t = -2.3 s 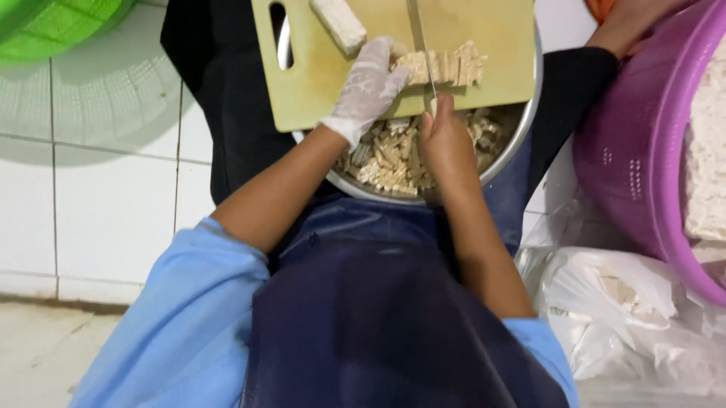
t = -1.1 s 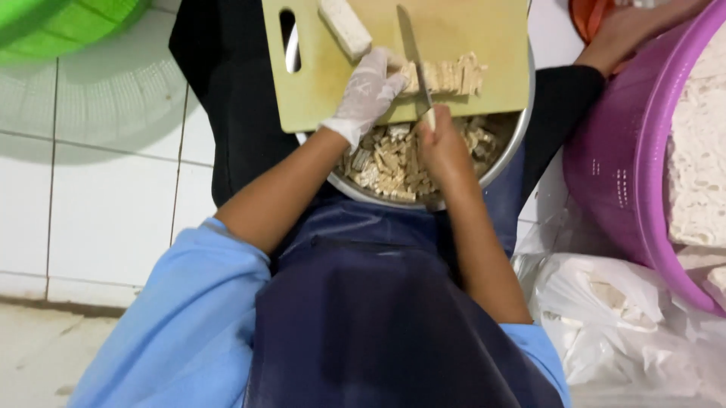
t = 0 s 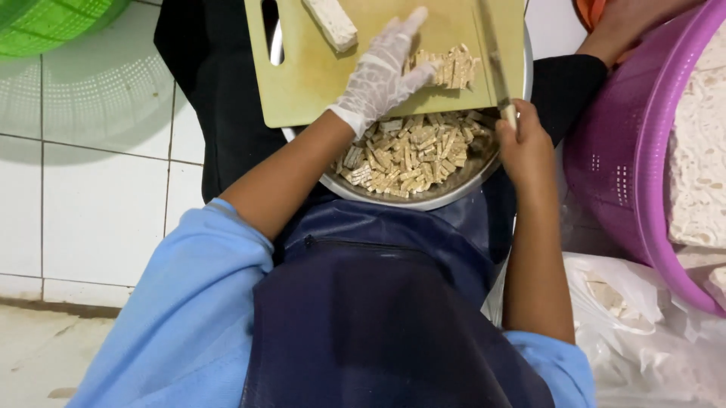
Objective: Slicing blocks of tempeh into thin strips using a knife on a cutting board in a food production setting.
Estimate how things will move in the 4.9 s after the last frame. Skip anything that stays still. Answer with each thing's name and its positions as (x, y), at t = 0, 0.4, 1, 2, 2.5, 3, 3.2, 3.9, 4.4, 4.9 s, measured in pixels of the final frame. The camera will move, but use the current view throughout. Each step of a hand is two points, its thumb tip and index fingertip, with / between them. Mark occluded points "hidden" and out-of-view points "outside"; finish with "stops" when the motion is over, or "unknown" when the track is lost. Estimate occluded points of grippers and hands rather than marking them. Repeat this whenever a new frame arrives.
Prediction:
kitchen knife with pale handle: (499, 77) (485, 146) (424, 76) (393, 72) (404, 73) (391, 74) (396, 76) (399, 87) (389, 77) (402, 117)
small narrow tempeh block: (331, 19) (339, 35) (384, 57) (386, 58) (391, 57) (384, 60) (386, 58) (388, 60) (383, 62) (384, 66)
left hand: (438, 63)/(426, 10) (381, 54)/(345, 58) (377, 62)/(353, 2) (369, 48)/(366, 34) (366, 48)/(363, 33) (367, 51)/(365, 37) (363, 48)/(363, 34) (371, 47)/(362, 45) (365, 53)/(365, 46) (369, 53)/(368, 48)
right hand: (505, 125)/(512, 104) (507, 180)/(503, 161) (436, 132)/(441, 112) (402, 119)/(407, 107) (414, 124)/(421, 109) (397, 122)/(405, 106) (399, 117)/(402, 105) (409, 133)/(419, 118) (395, 119)/(404, 109) (401, 153)/(408, 142)

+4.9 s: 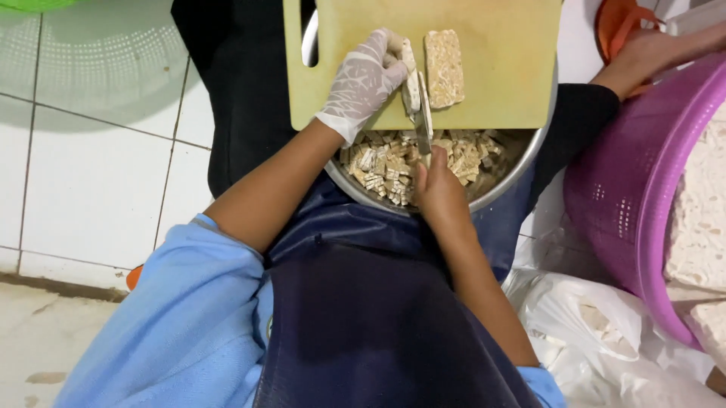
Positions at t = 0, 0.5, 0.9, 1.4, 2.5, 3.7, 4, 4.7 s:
kitchen knife with pale handle: (424, 130) (469, 123) (488, 137) (496, 139) (467, 128) (461, 96) (462, 95) (445, 90)
small narrow tempeh block: (413, 77) (440, 82) (438, 78) (446, 79) (446, 84) (438, 82) stops
left hand: (406, 64)/(405, 59) (425, 96)/(449, 84) (418, 114)/(432, 106) (409, 95)/(465, 62) (453, 117)/(460, 57) (439, 106)/(437, 58) (430, 96)/(421, 70) (408, 78)/(410, 70)
right hand: (420, 167)/(426, 156) (465, 149)/(460, 140) (479, 163)/(478, 152) (487, 164)/(485, 152) (460, 164)/(467, 141) (453, 131)/(457, 121) (457, 137)/(462, 123) (436, 129)/(446, 116)

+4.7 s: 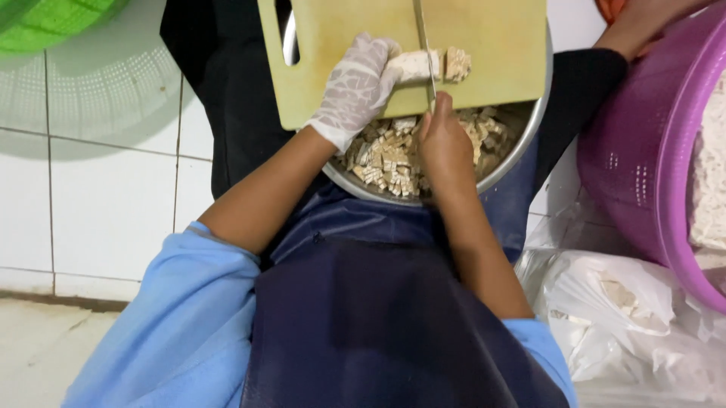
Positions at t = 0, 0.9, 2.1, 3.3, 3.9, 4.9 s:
kitchen knife with pale handle: (431, 74) (423, 72) (416, 69) (396, 75) (389, 79) (506, 181)
left hand: (393, 67)/(394, 59) (392, 71)/(387, 63) (392, 69)/(387, 67) (385, 67)/(381, 71) (382, 67)/(381, 66) (362, 89)/(408, 63)
right hand: (426, 115)/(436, 100) (423, 111)/(429, 100) (420, 112)/(422, 92) (398, 117)/(405, 105) (392, 121)/(399, 108) (540, 208)/(533, 188)

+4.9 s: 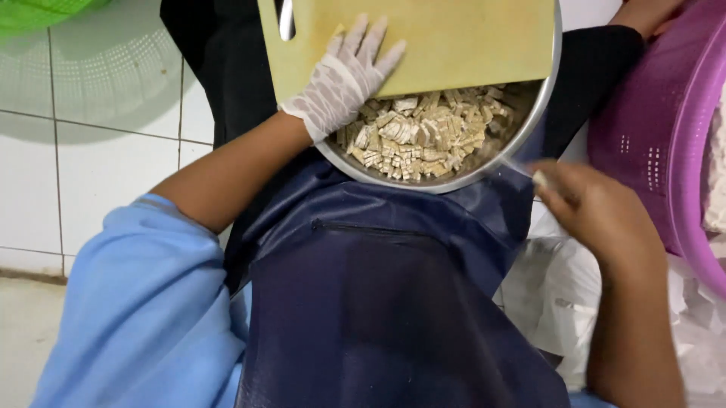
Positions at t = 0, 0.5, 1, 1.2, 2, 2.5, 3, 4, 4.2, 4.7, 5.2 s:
kitchen knife with pale handle: (505, 162) (452, 83) (445, 181) (435, 127) (436, 125) (464, 157) (502, 145) (474, 95) (464, 86) (459, 94) (459, 95)
yellow-green cutting board: (408, 14) (421, 6) outside (433, 9) (422, 16) (412, 29) stops
right hand: (540, 189)/(533, 169) (482, 103)/(484, 96) (478, 200)/(471, 176) (466, 152)/(462, 132) (450, 142)/(452, 121) (490, 191)/(486, 170) (514, 185)/(518, 162) (454, 152)/(480, 119) (457, 137)/(474, 106) (470, 146)/(476, 121) (469, 144)/(476, 120)

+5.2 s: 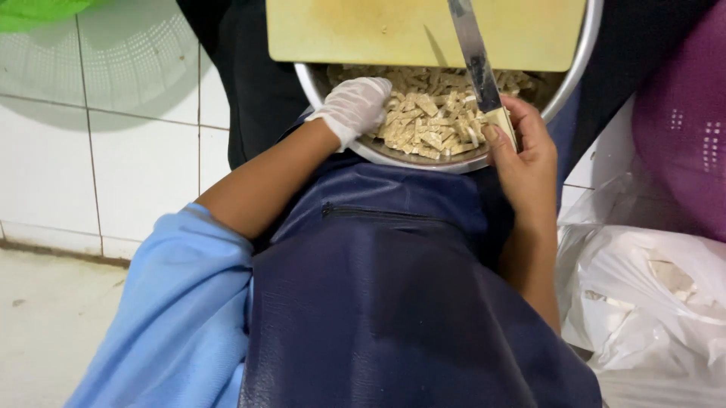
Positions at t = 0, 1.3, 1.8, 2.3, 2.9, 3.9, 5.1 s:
kitchen knife with pale handle: (481, 70) hidden hidden (453, 104) (545, 48) (517, 63) (509, 38)
large rectangular tempeh block: hidden hidden hidden outside outside (394, 21) (388, 27)
left hand: (379, 112)/(380, 100) outside outside outside (420, 63)/outside (434, 88)/outside (441, 77)/outside
right hand: (490, 125)/(499, 98) (502, 126)/(498, 129) (512, 106)/(514, 85) (481, 137)/(478, 116) (535, 81)/(544, 63) (511, 110)/(531, 71) (503, 91)/(520, 57)

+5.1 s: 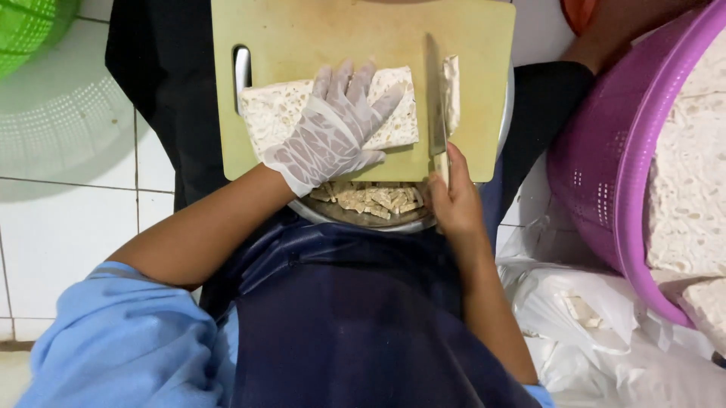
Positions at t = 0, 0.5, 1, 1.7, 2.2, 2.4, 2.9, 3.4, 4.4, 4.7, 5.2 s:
kitchen knife with pale handle: (438, 130) (414, 116) (421, 123) (415, 132) (415, 131) (415, 135) (406, 120) (412, 135) (408, 134) stops
left hand: (382, 158)/(398, 87) (384, 153)/(396, 89) (384, 153)/(395, 88) (384, 151)/(393, 89) (384, 147)/(398, 87) (381, 148)/(396, 88) (380, 151)/(393, 86) (379, 150)/(389, 89) (376, 148)/(386, 84) (373, 149)/(378, 85) (376, 147)/(378, 84)
right hand: (436, 176)/(448, 144) (416, 180)/(424, 136) (426, 183)/(436, 138) (417, 192)/(426, 148) (420, 195)/(429, 156) (418, 197)/(428, 159) (409, 174)/(406, 143) (415, 191)/(423, 145) (413, 192)/(422, 147) (407, 174)/(421, 134) (410, 189)/(418, 139)

